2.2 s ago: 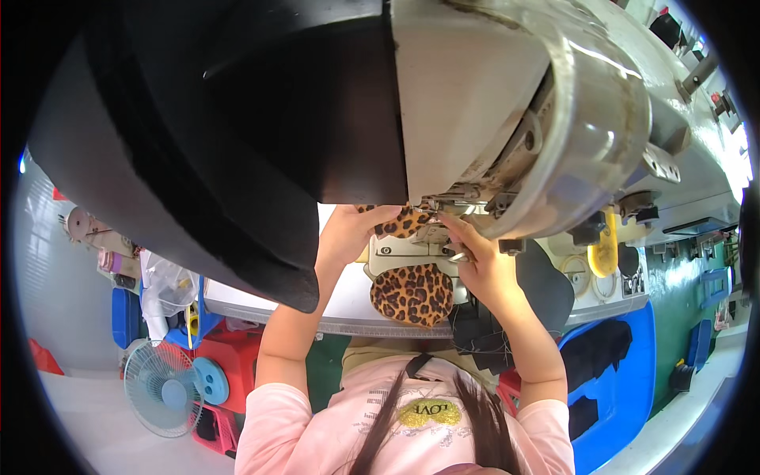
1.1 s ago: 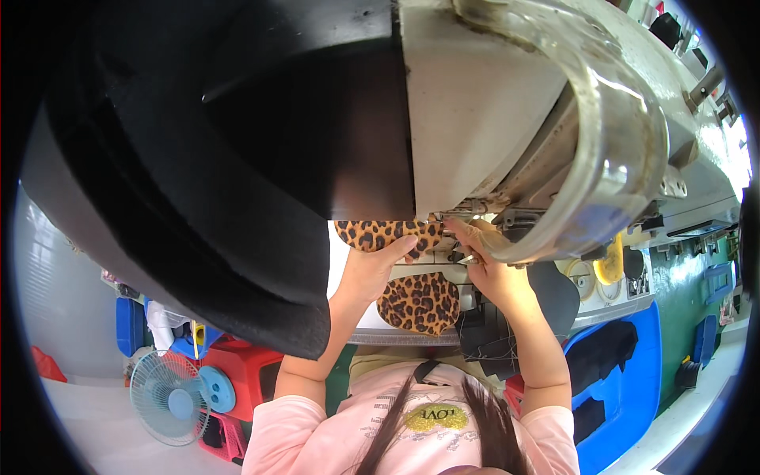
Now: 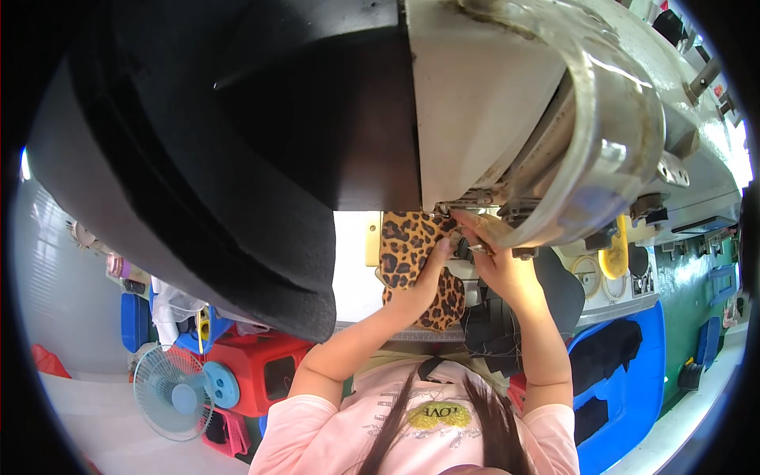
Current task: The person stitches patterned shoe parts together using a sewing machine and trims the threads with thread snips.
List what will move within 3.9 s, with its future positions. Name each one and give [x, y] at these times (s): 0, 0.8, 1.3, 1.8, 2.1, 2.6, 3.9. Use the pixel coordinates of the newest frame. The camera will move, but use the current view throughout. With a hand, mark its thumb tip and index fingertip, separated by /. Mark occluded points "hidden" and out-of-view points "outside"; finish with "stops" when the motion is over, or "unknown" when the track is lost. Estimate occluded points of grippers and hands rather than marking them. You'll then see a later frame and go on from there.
leopard-print shoe piece: [410, 245] [392, 214] [392, 214] hidden hidden hidden hidden
leopard-print shoe piece: [439, 302] [435, 292] [435, 283] [422, 251] [415, 247] [411, 230] [393, 231]
thread snips: [476, 247] [455, 305] [489, 276] [490, 256] [490, 243] [483, 250] [469, 251]
left hand: [443, 244]/[445, 243] [429, 289]/[418, 267] [417, 271]/[413, 268] [415, 216]/[413, 203] [403, 205]/[400, 190] [415, 229]/[418, 221] [414, 236]/[410, 221]
right hand: [478, 242]/[459, 217] [455, 306]/[464, 277] [466, 269]/[473, 273] [462, 233]/[470, 241] [461, 234]/[464, 241] [455, 249]/[457, 237] [481, 250]/[456, 212]

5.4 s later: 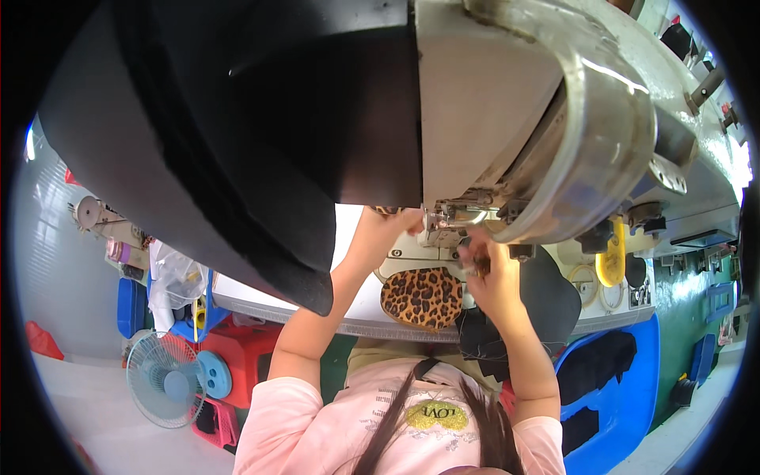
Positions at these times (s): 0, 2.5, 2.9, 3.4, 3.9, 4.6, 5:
thread snips: [477, 259] [485, 275] [469, 291] [463, 289] [464, 279] stops
left hand: [421, 212]/[418, 214] [351, 246]/[367, 252] [352, 304]/[332, 283] [348, 303]/[329, 287] [352, 299]/[343, 289] [410, 322]/[404, 293] [415, 317]/[414, 282]
right hand: [466, 255]/[467, 235] [474, 277]/[477, 269] [459, 299]/[468, 274] [452, 296]/[459, 276] [453, 283]/[462, 271] stops

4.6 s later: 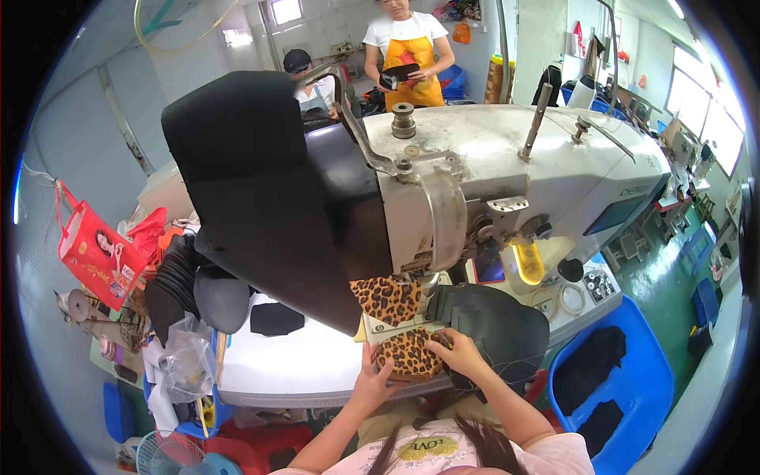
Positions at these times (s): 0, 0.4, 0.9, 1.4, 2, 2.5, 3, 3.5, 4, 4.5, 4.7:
left hand: [405, 385]/[393, 357] [408, 379]/[399, 348] [406, 375]/[390, 342] [412, 375]/[385, 336] [401, 357]/[377, 336] [397, 352]/[370, 335] [422, 376]/[372, 344] [414, 372]/[383, 339] [419, 375]/[399, 348] [421, 374]/[402, 343] [424, 375]/[412, 348]
right hand: [429, 345]/[438, 335] [430, 344]/[436, 333] [429, 347]/[439, 330] [430, 344]/[440, 329] [429, 345]/[439, 329] [429, 347]/[439, 327] [433, 346]/[445, 323] stops

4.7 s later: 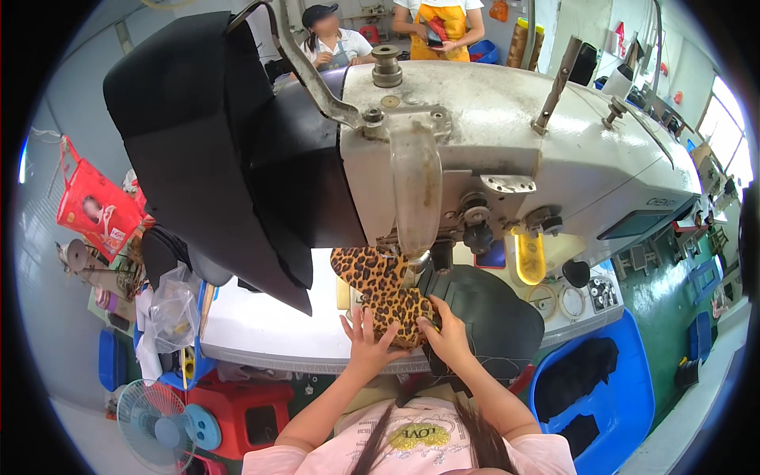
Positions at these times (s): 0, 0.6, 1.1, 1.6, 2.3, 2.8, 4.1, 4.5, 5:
thread snips: hidden [453, 310] [440, 282] [456, 293] [475, 285] [443, 383] [417, 276] stops
left hand: [406, 353]/[397, 323] [385, 331]/[356, 300] [371, 263]/[373, 259] [375, 262]/[375, 258] [369, 256]/[369, 249] [371, 258]/[367, 245] [370, 251]/[370, 243] [371, 267]/[367, 254] [374, 276]/[372, 264]
right hand: [420, 321]/[433, 297] [439, 304]/[444, 292] [433, 286]/[428, 269] [441, 289]/[439, 275] [453, 274]/[457, 272] [425, 377]/[427, 375] [427, 274]/[405, 255] [422, 276]/[406, 256] [436, 280]/[409, 256]

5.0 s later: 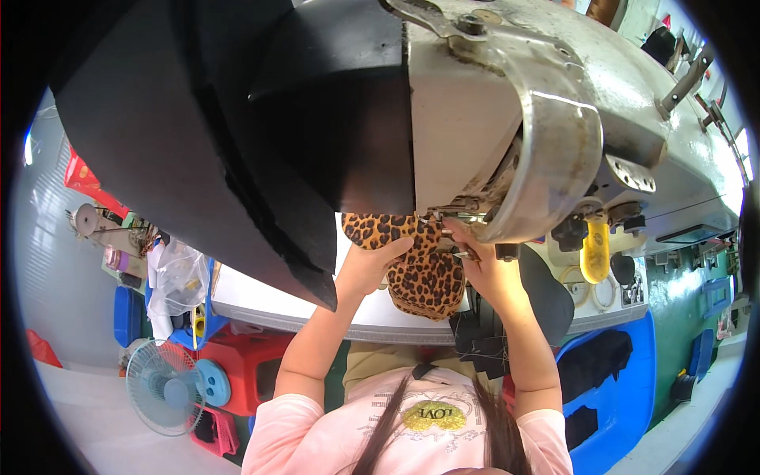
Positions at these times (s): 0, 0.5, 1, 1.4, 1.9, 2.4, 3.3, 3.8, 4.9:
leopard-print shoe piece: [387, 232] [381, 229] [389, 239] [397, 245] [396, 243] [395, 216] hidden hidden hidden
leopard-print shoe piece: [426, 281] [426, 281] [426, 281] [426, 281] [426, 281] [424, 284] [422, 251] [415, 249] [406, 231]
thread snips: [461, 248] [461, 248] [460, 248] [473, 260] [465, 287] [467, 285] [482, 251] [477, 250] [492, 258]
left hand: [408, 240]/[406, 225] [413, 228]/[409, 214] [419, 239]/[419, 233] [429, 241]/[432, 242] [428, 238]/[430, 241] [420, 233]/[415, 229] [404, 224]/[402, 217] [401, 217]/[399, 205] [411, 228]/[412, 220]
right hand: [474, 251]/[450, 221] [473, 252]/[449, 223] [470, 249]/[448, 221] [464, 252]/[459, 235] [455, 288]/[465, 277] [455, 289]/[465, 276] [455, 241]/[455, 251] [452, 240]/[453, 256] [478, 244]/[474, 237]

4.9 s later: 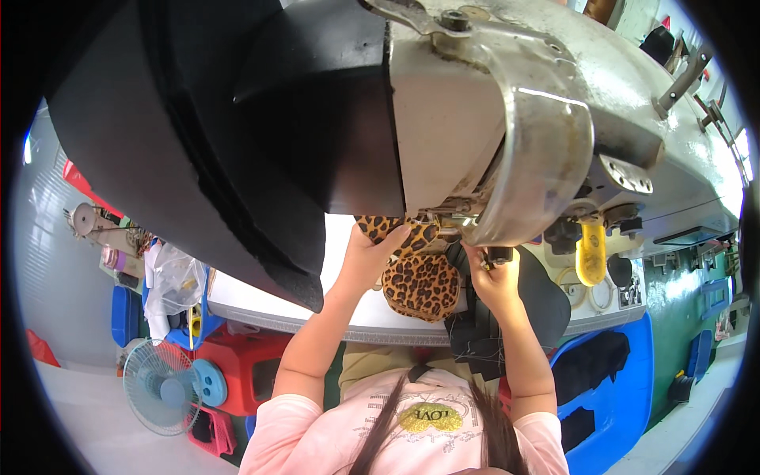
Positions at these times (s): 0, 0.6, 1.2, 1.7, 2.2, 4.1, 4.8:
thread snips: [487, 259] [458, 247] [483, 262] [489, 218] [485, 219] [531, 245] [539, 257]
leopard-print shoe piece: hidden hidden hidden [495, 207] hidden [511, 227] [515, 226]
left hand: [405, 229]/[406, 220] [402, 211]/[405, 202] [361, 239]/[365, 247] [343, 269]/[343, 278] stops
right hand: [473, 245]/[469, 238] [466, 244]/[445, 224] [472, 257]/[477, 252] [475, 223]/[492, 223] [481, 186]/[472, 192] [524, 228]/[521, 222] [516, 251]/[528, 232]

